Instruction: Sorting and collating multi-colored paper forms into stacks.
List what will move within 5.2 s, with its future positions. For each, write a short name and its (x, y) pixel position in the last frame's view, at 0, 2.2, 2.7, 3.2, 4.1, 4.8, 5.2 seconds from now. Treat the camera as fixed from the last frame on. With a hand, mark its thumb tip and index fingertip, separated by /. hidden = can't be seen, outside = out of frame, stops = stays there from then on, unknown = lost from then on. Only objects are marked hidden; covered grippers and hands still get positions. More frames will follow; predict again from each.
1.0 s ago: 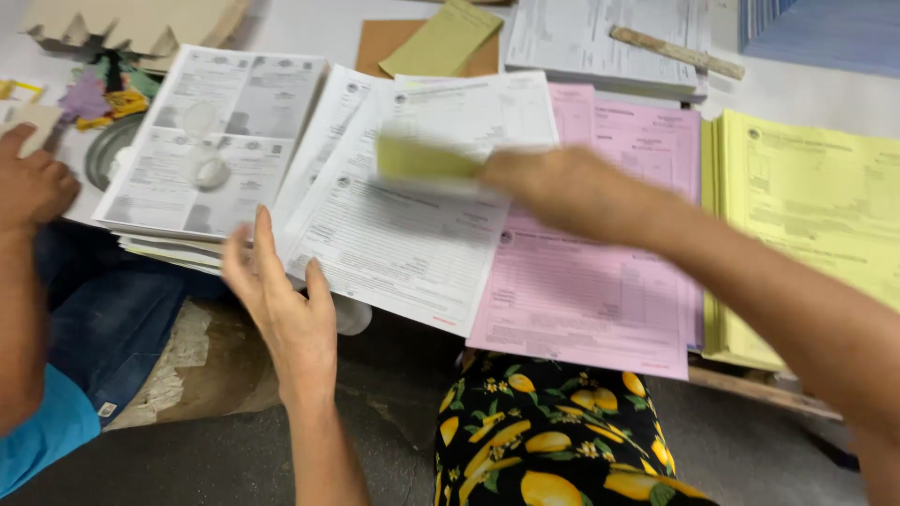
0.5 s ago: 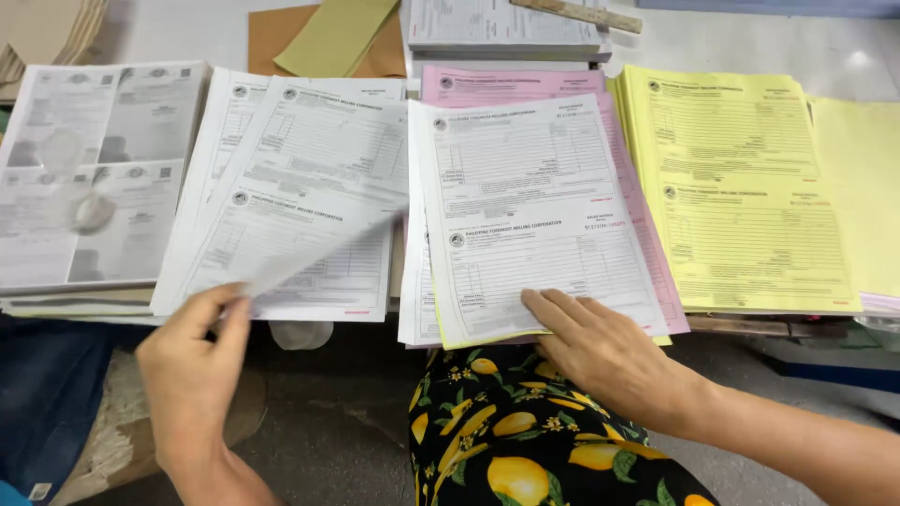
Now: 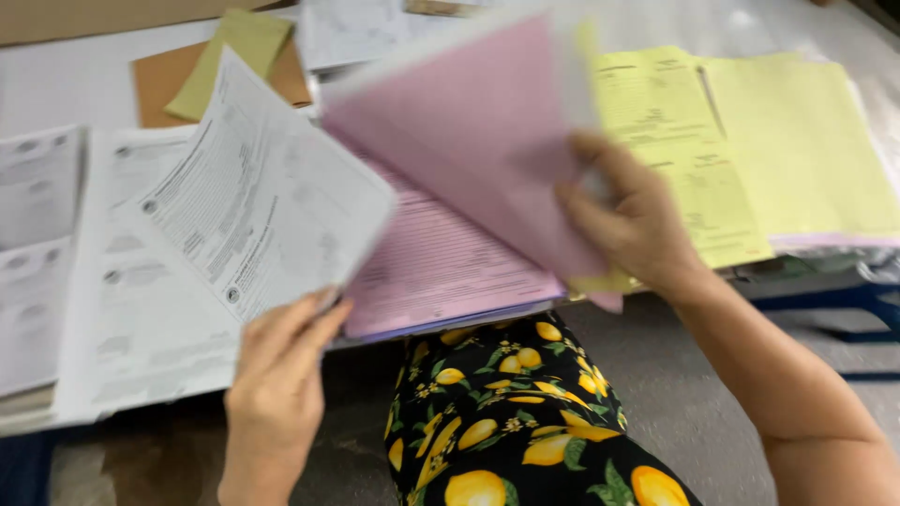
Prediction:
bundle of white, pink and yellow forms: (471, 148) (732, 179) (693, 152) (674, 149) (213, 241) (203, 243) (172, 211)
left hand: (310, 336)/(335, 301) (186, 400)/(186, 372) unknown
right hand: (567, 195)/(571, 151) (722, 240)/(730, 251) (712, 273)/(711, 261) (745, 225)/(735, 208) (229, 327)/(224, 319) (252, 318)/(253, 316) (235, 222)/(217, 223)

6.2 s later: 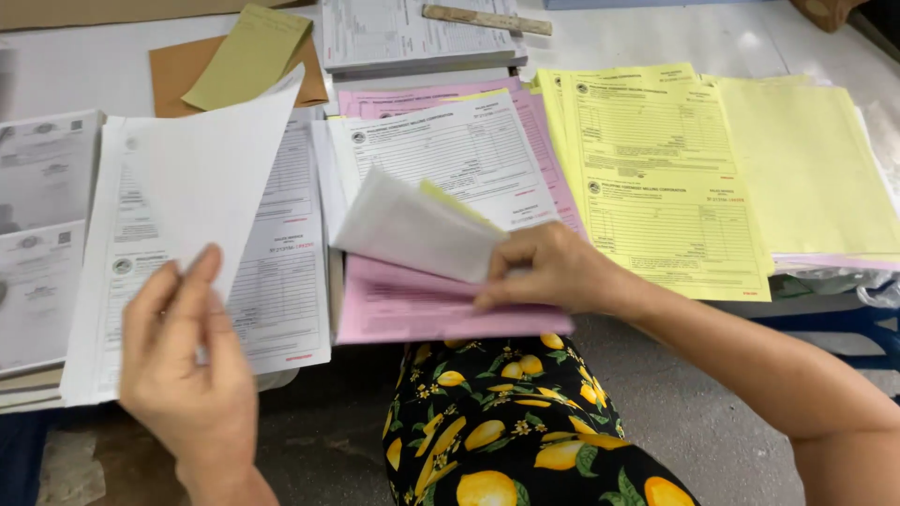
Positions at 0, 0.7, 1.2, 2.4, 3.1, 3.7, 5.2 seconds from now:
bundle of white, pink and yellow forms: (450, 204) (666, 195) (631, 172) hidden (622, 172) (485, 20) (850, 104)
white printed form: (197, 225) (391, 209) (407, 209) hidden hidden hidden hidden
left hand: (210, 297)/(216, 267) (433, 327)/(424, 316) (426, 329)/(408, 321) (477, 314)/(460, 255) (476, 309)/(456, 251) (370, 97)/(316, 44) (231, 306)/(204, 288)
right hand: (491, 292)/(494, 281) (667, 303)/(676, 294) (667, 292)/(680, 289) unknown

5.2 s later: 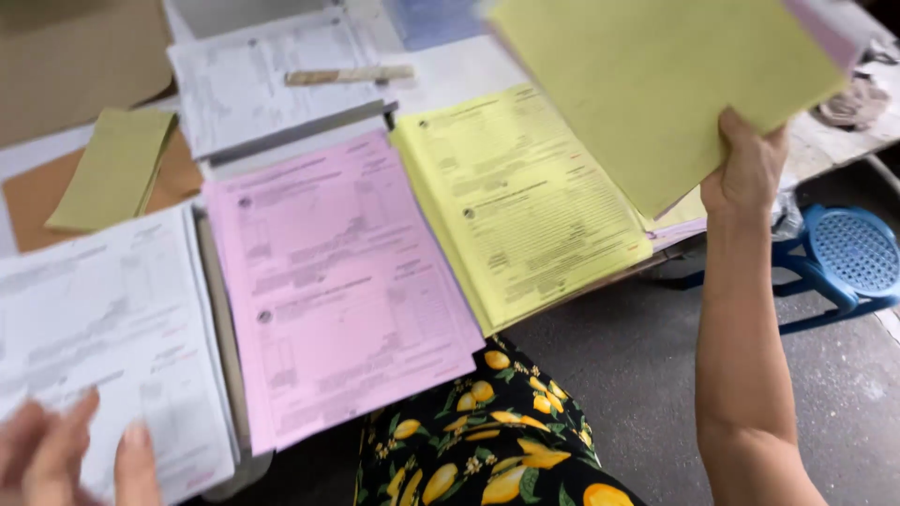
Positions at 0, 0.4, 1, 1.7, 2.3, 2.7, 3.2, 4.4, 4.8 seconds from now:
bundle of white, pink and yellow forms: (668, 84) (631, 134) stops
bundle of white, pink and yellow forms: hidden hidden hidden (58, 414) (338, 256) (341, 278) (478, 175) (340, 231) (400, 112)
white printed form: hidden hidden hidden hidden (76, 400) (31, 377) (329, 278) (282, 378) hidden
left hand: (131, 438)/(94, 429) (174, 428)/(155, 419) outside outside outside (140, 492)/(150, 456) (359, 408)/(359, 385) (348, 409)/(352, 381) (146, 495)/(121, 465)
right hand: (725, 109)/(756, 74) (695, 143)/(749, 120) outside (66, 467)/(79, 452) (388, 421)/(365, 385) (380, 377)/(390, 365) (559, 261)/(555, 250) (385, 393)/(344, 349) (519, 204)/(498, 164)

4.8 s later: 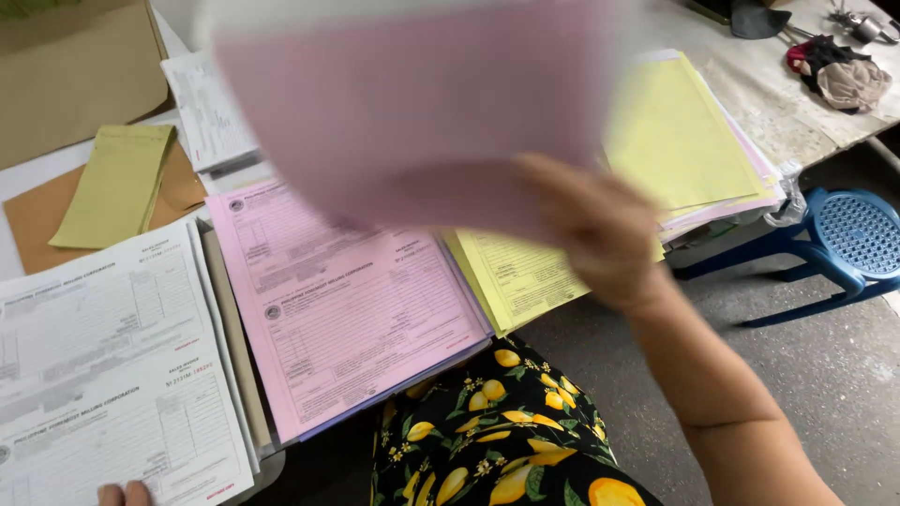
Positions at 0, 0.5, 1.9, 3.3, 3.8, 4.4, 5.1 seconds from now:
bundle of white, pink and yellow forms: (422, 112) (560, 182) (68, 431) (373, 271) (381, 241) (588, 171) (549, 130)
white printed form: hidden hidden hidden (141, 357) (186, 323) (279, 252) (338, 284)
left hand: (160, 482)/(137, 452) outside/(132, 501) outside (107, 444)/(97, 439) unknown
right hand: (543, 210)/(523, 169) (613, 304)/(608, 285) (153, 492)/(116, 496) (433, 383)/(443, 372) (415, 285)/(391, 262) (613, 283)/(598, 242) (547, 223)/(534, 202)

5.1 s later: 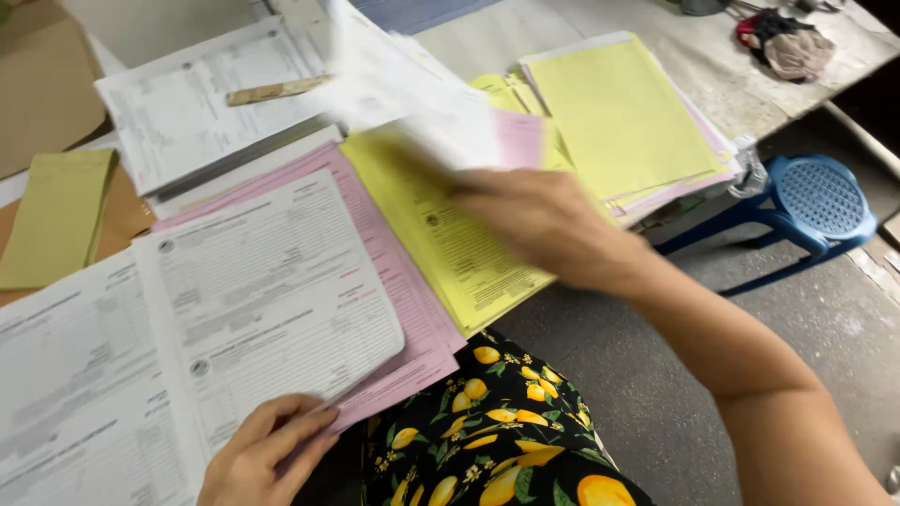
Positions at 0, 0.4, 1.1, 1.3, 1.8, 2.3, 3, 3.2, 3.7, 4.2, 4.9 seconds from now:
bundle of white, pink and yellow forms: (450, 126) (274, 278) (446, 179) (456, 205) (409, 156) (254, 104) (202, 250) (221, 236) (569, 66) (457, 201) (457, 201)
right hand: (463, 220)/(450, 200) (336, 360)/(305, 342) (530, 296)/(540, 274) (536, 301)/(534, 290) (518, 179)/(501, 175) unknown

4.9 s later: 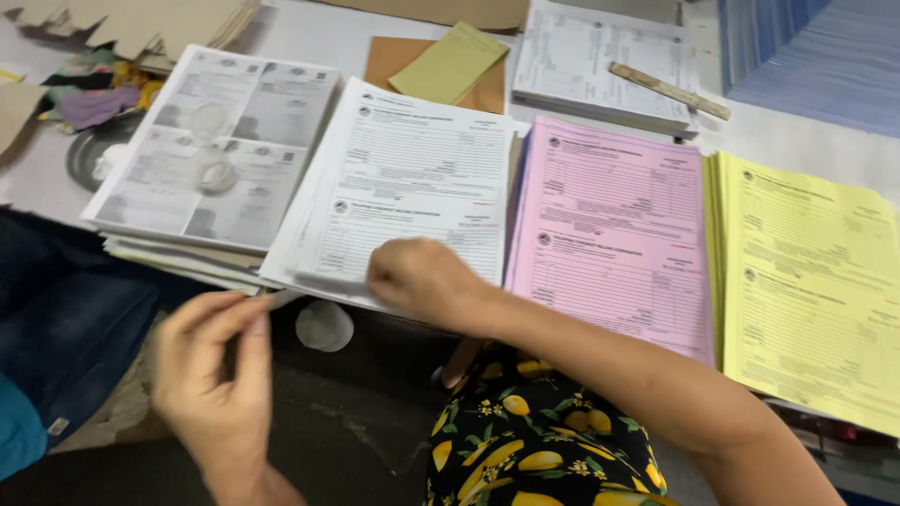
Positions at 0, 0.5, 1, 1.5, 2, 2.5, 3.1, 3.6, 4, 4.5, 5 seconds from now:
bundle of white, pink and yellow forms: (408, 197) (619, 205) (658, 255) (765, 191) (896, 297) (824, 289) (599, 225) (651, 268) (618, 257) outside (819, 276)
white printed form: hidden (391, 203) (399, 206) (316, 149) (594, 224) (582, 246) hidden hidden hidden hidden hidden
white printed form: hidden hidden hidden hidden (397, 204) (397, 204) (397, 204) (399, 208) (394, 210) (368, 157) (570, 232)
left hand: (268, 315)/(264, 303) (358, 313)/(364, 293) (355, 296)/(342, 299) (292, 235)/(279, 230) (539, 333)/(554, 319) (531, 332)/(530, 331) (515, 337)/(517, 322) (380, 323)/(388, 294) (375, 323)/(360, 314) (366, 269)/(383, 252) (556, 341)/(562, 325)
right hand: (379, 285)/(385, 282) (649, 251)/(648, 251) (614, 352)/(610, 335) (823, 258)/(842, 250) (816, 402)/(822, 375) (841, 395)/(842, 382) (622, 321)/(603, 285) (627, 381)/(646, 364) (622, 372)/(644, 369) outside (841, 407)/(849, 398)

